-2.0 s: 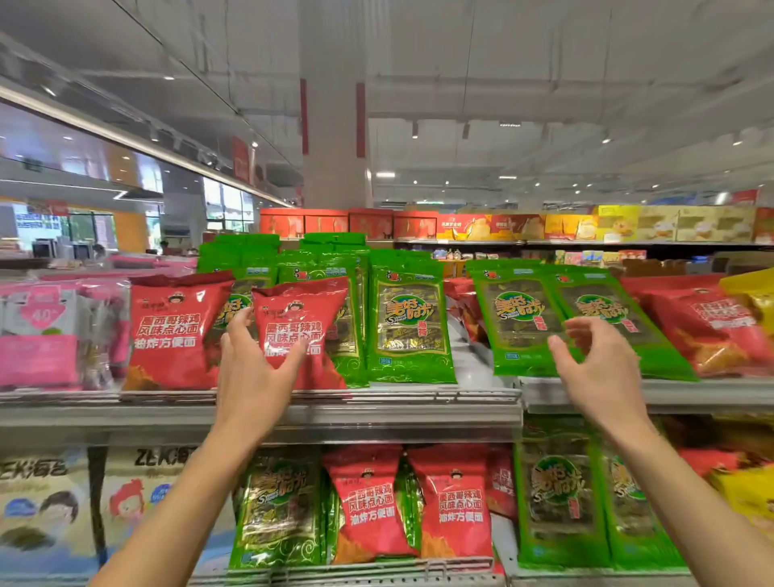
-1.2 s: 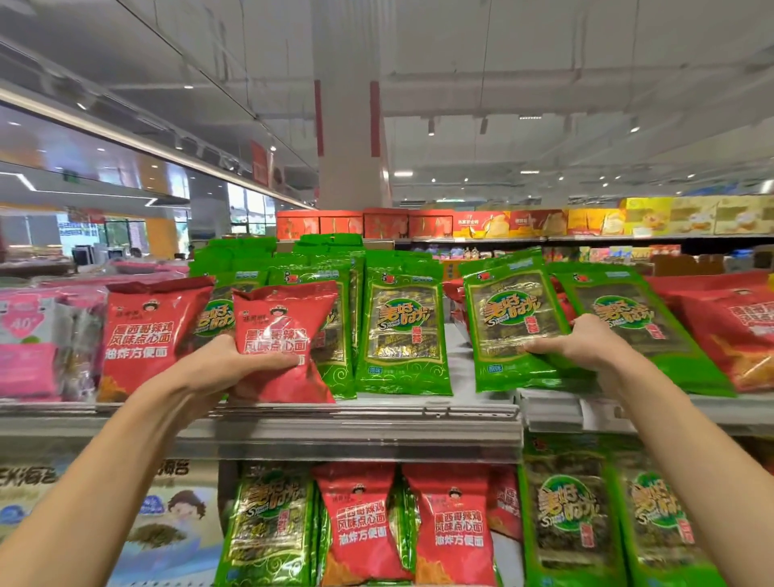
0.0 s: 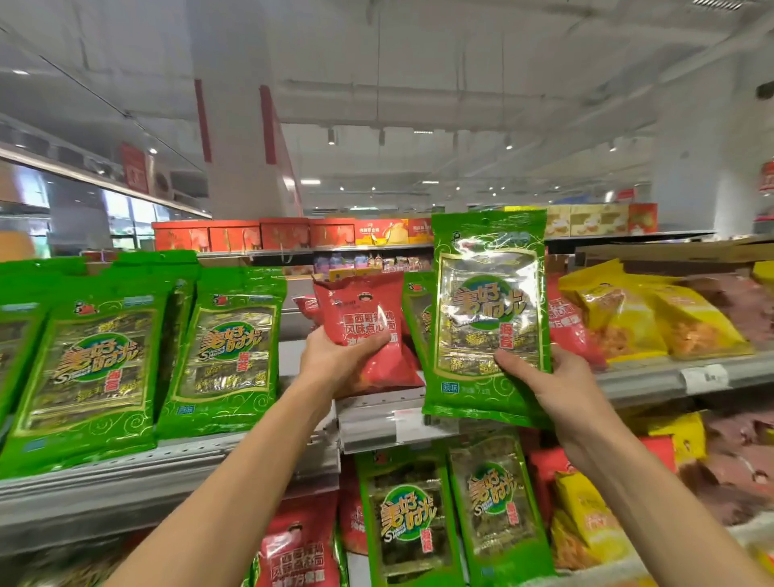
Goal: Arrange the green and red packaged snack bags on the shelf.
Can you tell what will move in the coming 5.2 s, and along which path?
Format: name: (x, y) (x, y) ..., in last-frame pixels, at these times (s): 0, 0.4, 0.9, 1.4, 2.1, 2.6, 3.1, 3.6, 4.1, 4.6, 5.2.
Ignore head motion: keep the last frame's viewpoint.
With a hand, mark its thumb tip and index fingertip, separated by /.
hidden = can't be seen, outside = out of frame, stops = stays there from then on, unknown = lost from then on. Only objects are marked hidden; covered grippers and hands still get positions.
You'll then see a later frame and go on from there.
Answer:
red noodle snack bag: (365, 329) (371, 331) (402, 333) stops
green seaweed pack: (487, 317) (451, 316) (214, 314) (92, 371) stops
red noodle snack bag: outside outside outside outside outside outside outside (275, 328) (346, 339) (370, 306) (476, 317)
green seaweed pack: (420, 317) (420, 317) (420, 317) (420, 317) (420, 317) (420, 317) (420, 317) (420, 317) (453, 325) (503, 268) (634, 276)
left hand: (391, 336)/(366, 327) (378, 327)/(368, 355) (60, 442)/(35, 469) (34, 480)/(2, 489) outside outside outside (302, 354)/(278, 331) (374, 360)/(340, 341) (401, 320)/(364, 305) (498, 311)/(458, 315)
right hand: (494, 357)/(502, 350) (455, 353)/(466, 346) (199, 342)/(249, 333) (76, 394)/(164, 376) (91, 411)/(167, 422) (99, 423)/(159, 434) (178, 401)/(201, 415) (458, 327)/(475, 322) (447, 342)/(485, 343) (499, 301)/(516, 298) (605, 313)/(613, 300)

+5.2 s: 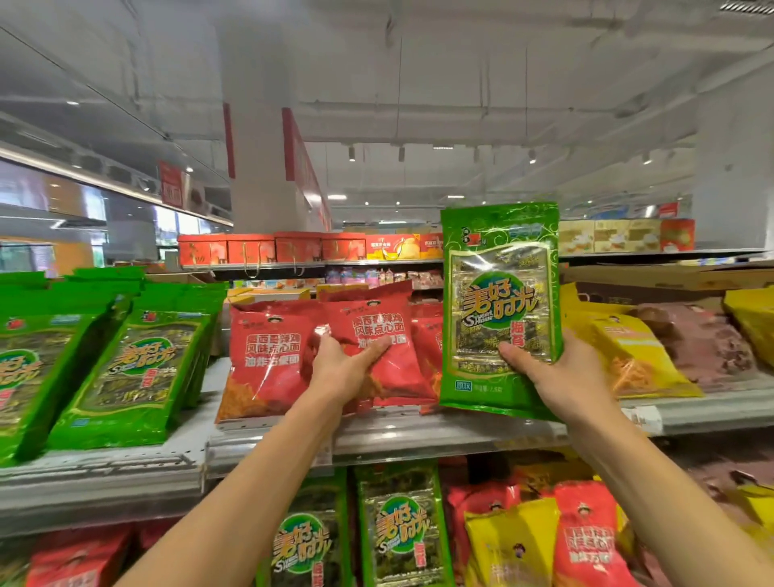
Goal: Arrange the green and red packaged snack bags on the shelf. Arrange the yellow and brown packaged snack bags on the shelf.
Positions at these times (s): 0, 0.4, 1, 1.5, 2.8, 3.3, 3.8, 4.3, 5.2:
red noodle snack bag: (379, 343) (365, 335) (372, 357) stops
green seaweed pack: (499, 309) (497, 323) (431, 332) (127, 324) outside hidden hidden hidden hidden
left hand: (391, 338)/(363, 339) (381, 332)/(346, 329) (357, 365)/(348, 393) (27, 461)/(17, 452) (189, 421)/(189, 421) (600, 459)/(599, 465) (727, 386)/(716, 383) (762, 342)/(668, 313) (766, 338)/(696, 313)
right hand: (496, 346)/(515, 331) (492, 357)/(506, 340) (436, 366)/(447, 350) (158, 367)/(187, 352) (237, 410)/(250, 415) (722, 510)/(734, 524) outside outside outside

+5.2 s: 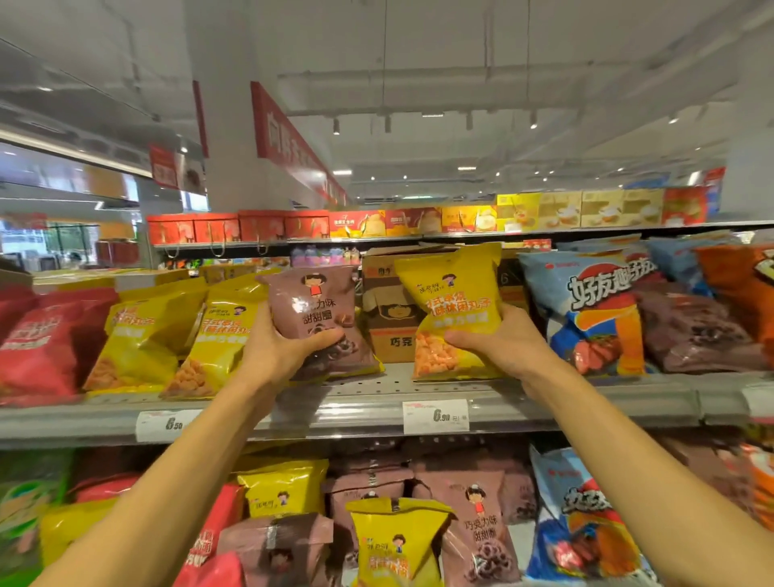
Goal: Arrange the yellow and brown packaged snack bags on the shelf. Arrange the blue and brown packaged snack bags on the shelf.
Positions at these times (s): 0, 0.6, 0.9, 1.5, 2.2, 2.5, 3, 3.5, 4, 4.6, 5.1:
brown chocolate ring snack bag: (317, 321) (469, 324) (454, 321) (466, 329) stops
yellow snack bag: (453, 312) (575, 333) (536, 337) (340, 307) (322, 332) stops
blue potato chip bag: (593, 309) (593, 309) (593, 309) (593, 309) (593, 309) (593, 309) (593, 309) (582, 314) (575, 303) (700, 306) (692, 301)
brown chocolate ring snack bag: (695, 327) (695, 327) (695, 327) (695, 327) (695, 327) (695, 327) (695, 327) (686, 323) (702, 304) outside outside
left hand: (345, 336)/(301, 304) (497, 349)/(459, 329) (480, 345)/(446, 357) (286, 417)/(281, 385) (310, 409)/(301, 390) (459, 415)/(454, 401) (640, 353)/(567, 327) (625, 338)/(593, 343) (615, 322)/(585, 317) (753, 331)/(720, 336) (720, 312)/(705, 335)
right hand: (442, 338)/(456, 318) (559, 361)/(576, 336) (521, 368)/(536, 346) (320, 338)/(354, 310) (342, 354)/(375, 343) (514, 382)/(521, 385) outside (665, 325)/(686, 329) (695, 319)/(700, 309) outside outside

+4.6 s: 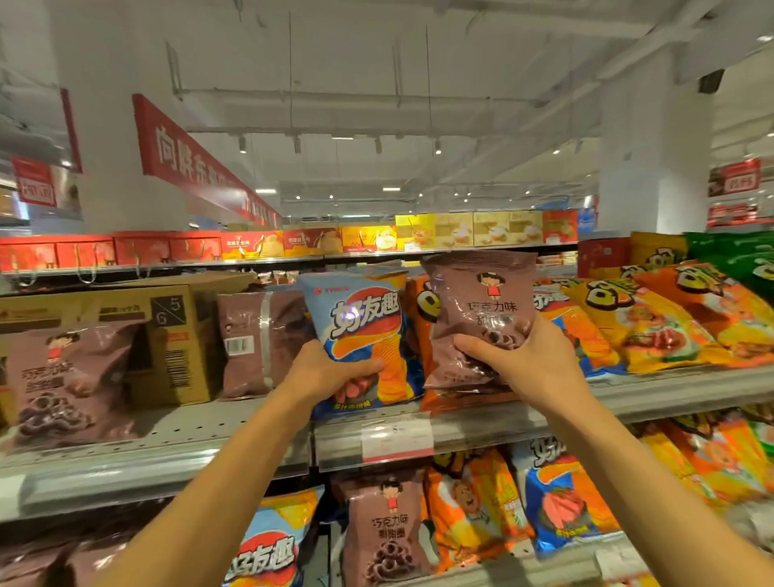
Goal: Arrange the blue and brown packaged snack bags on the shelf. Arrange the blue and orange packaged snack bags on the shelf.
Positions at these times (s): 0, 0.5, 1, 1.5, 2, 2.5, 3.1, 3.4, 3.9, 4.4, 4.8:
blue potato chip bag: (360, 339) (339, 335) (361, 344) stops
brown chocolate ring snack bag: (481, 317) (408, 328) (248, 343) (235, 363) (221, 373) stops
orange potato stick bag: (423, 321) (423, 321) (423, 321) (423, 321) (423, 321) (423, 321) (470, 332) (473, 318) (551, 320) (548, 317) (559, 321)
blue potato chip bag: (568, 327) (568, 327) (568, 327) (568, 327) (568, 327) (568, 327) (552, 329) (598, 286) (661, 275) (707, 280) (629, 277)
left hand: (383, 364)/(366, 370) (342, 348)/(329, 373) (171, 458)/(167, 453) (187, 425)/(180, 426) (422, 384)/(414, 377) (503, 336)/(466, 359) (499, 336)/(462, 342) (502, 315)/(470, 321) (576, 326)/(539, 333) (575, 328)/(545, 329) (516, 340)/(512, 362)
right hand: (453, 340)/(484, 314) (376, 352)/(416, 314) (192, 375)/(265, 343) (174, 401)/(256, 372) (488, 377)/(493, 381) (591, 331)/(599, 326) (537, 336)/(552, 338) (576, 292)/(616, 305) (648, 268)/(658, 288) (683, 282)/(710, 314) (601, 292)/(612, 299)

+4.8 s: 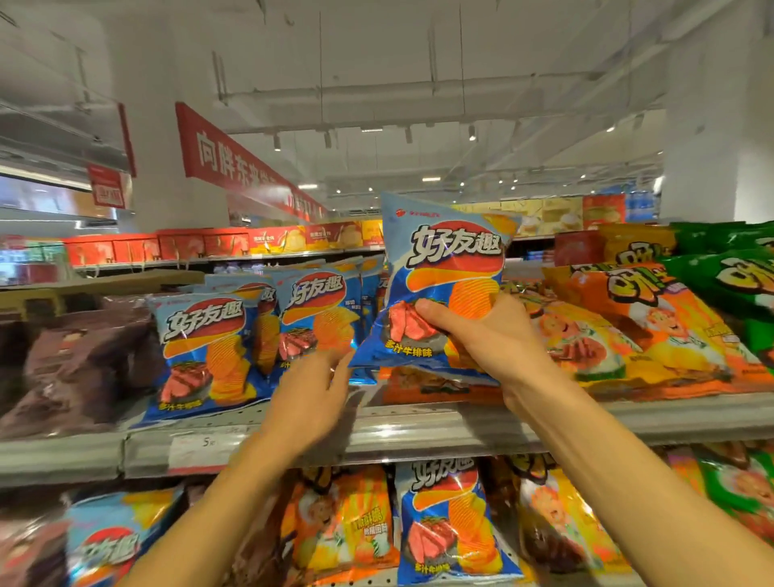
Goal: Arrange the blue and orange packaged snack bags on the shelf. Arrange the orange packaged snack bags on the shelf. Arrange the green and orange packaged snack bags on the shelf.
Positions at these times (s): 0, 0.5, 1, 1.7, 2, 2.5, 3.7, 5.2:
blue potato chip bag: (438, 288) (325, 330) (315, 339) (278, 347) stops
yellow-orange potato stick bag: (574, 339) (574, 339) (574, 339) (574, 339) (560, 337) (558, 338) (664, 316) (683, 321)
orange potato stick bag: (659, 324) (659, 324) (659, 324) (659, 324) (657, 327) (653, 328) outside (540, 334)
left hand: (351, 354)/(350, 378) (256, 422)/(245, 420) (302, 389)/(296, 402) (554, 309)/(527, 338) (590, 309)/(565, 342) (590, 326)/(547, 348) (719, 329)/(628, 304) (535, 392)/(497, 399)
right hand: (418, 305)/(437, 312) (285, 350)/(342, 337) (304, 356)/(354, 336) (722, 311)/(725, 313) (683, 329)/(673, 337) (667, 342)/(668, 343) outside (550, 337)/(567, 363)

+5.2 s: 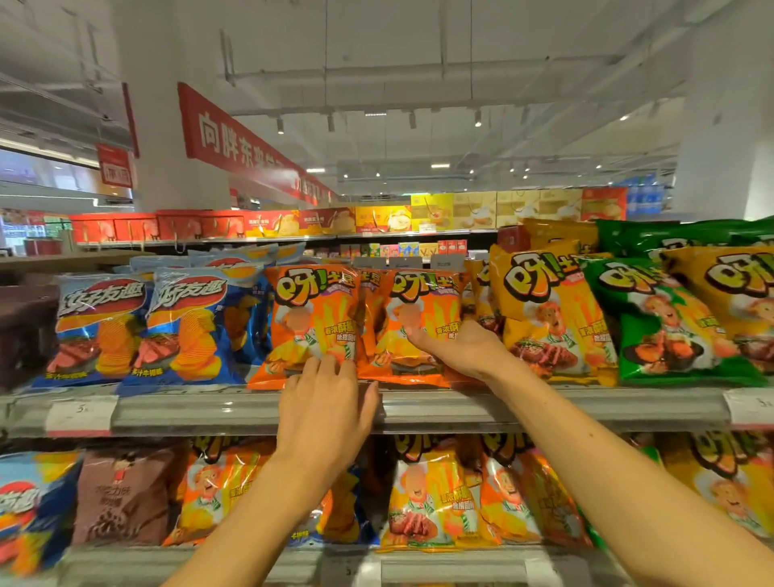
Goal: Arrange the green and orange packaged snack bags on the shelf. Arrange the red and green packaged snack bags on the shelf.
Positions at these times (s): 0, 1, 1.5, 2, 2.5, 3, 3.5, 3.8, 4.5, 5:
green potato stick bag: (659, 321) (659, 321) (725, 315) (723, 314) outside (767, 290) (771, 305) stops
yellow-orange potato stick bag: (738, 303) (738, 303) (756, 306) outside outside outside (706, 275) (642, 311) stops
left hand: (373, 377)/(347, 382) (716, 322)/(640, 307) (707, 317)/(624, 335) (712, 319)/(643, 317) outside/(755, 303) outside/(746, 331) (649, 389)/(637, 391) (666, 383)/(635, 390) outside outside
right hand: (403, 327)/(438, 352) outside (772, 330)/outside outside outside outside (710, 312)/(727, 288) (650, 332)/(662, 320) outside outside

